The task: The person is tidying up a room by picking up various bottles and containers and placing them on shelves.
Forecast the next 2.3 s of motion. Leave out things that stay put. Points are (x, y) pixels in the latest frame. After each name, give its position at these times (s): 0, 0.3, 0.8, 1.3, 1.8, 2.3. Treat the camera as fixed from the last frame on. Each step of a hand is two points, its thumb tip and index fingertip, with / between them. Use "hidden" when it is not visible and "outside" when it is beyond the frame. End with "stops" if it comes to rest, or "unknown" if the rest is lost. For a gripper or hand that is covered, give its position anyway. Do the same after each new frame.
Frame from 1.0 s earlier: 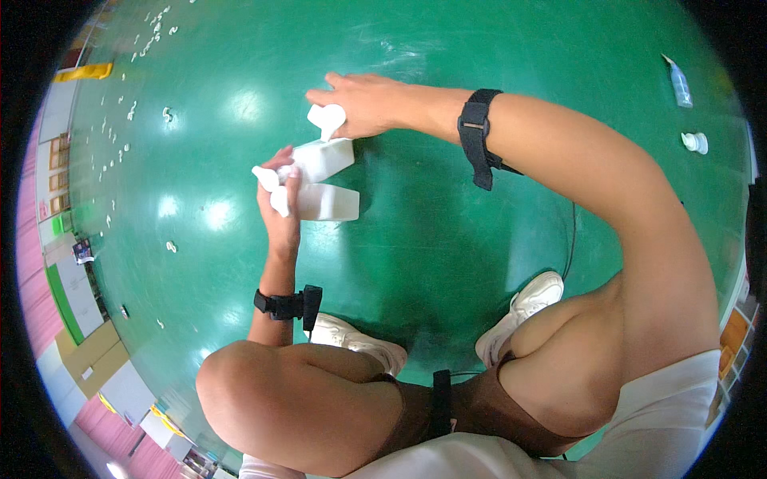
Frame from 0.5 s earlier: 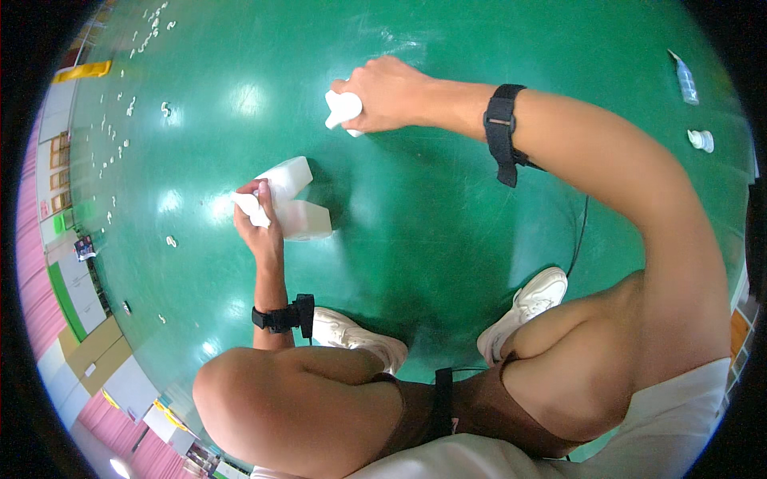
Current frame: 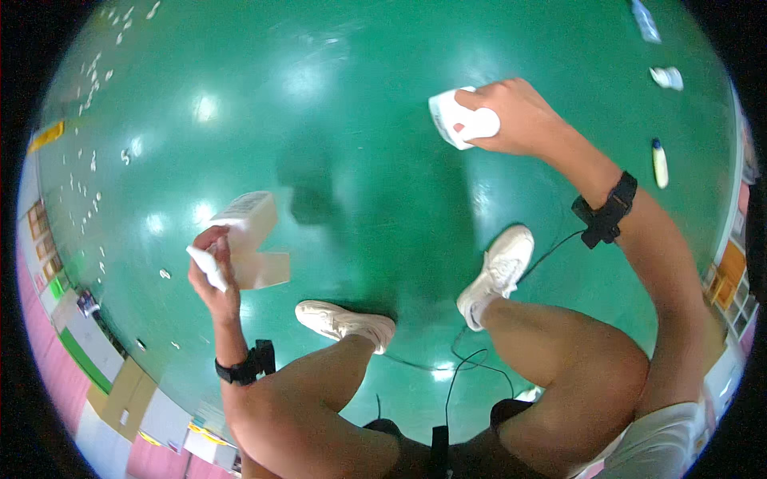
pair of white pump bottles: (244, 245) (221, 309) hidden hidden hidden hidden
white pump bottle: (460, 119) (599, 220) (610, 437) outside (623, 476) hidden
left hand: (219, 237)/(221, 230) (173, 303)/(173, 287) unknown
right hand: (467, 126)/(466, 104) (603, 233)/(613, 218) (602, 452)/(615, 432) outside outside (628, 441)/(611, 442)

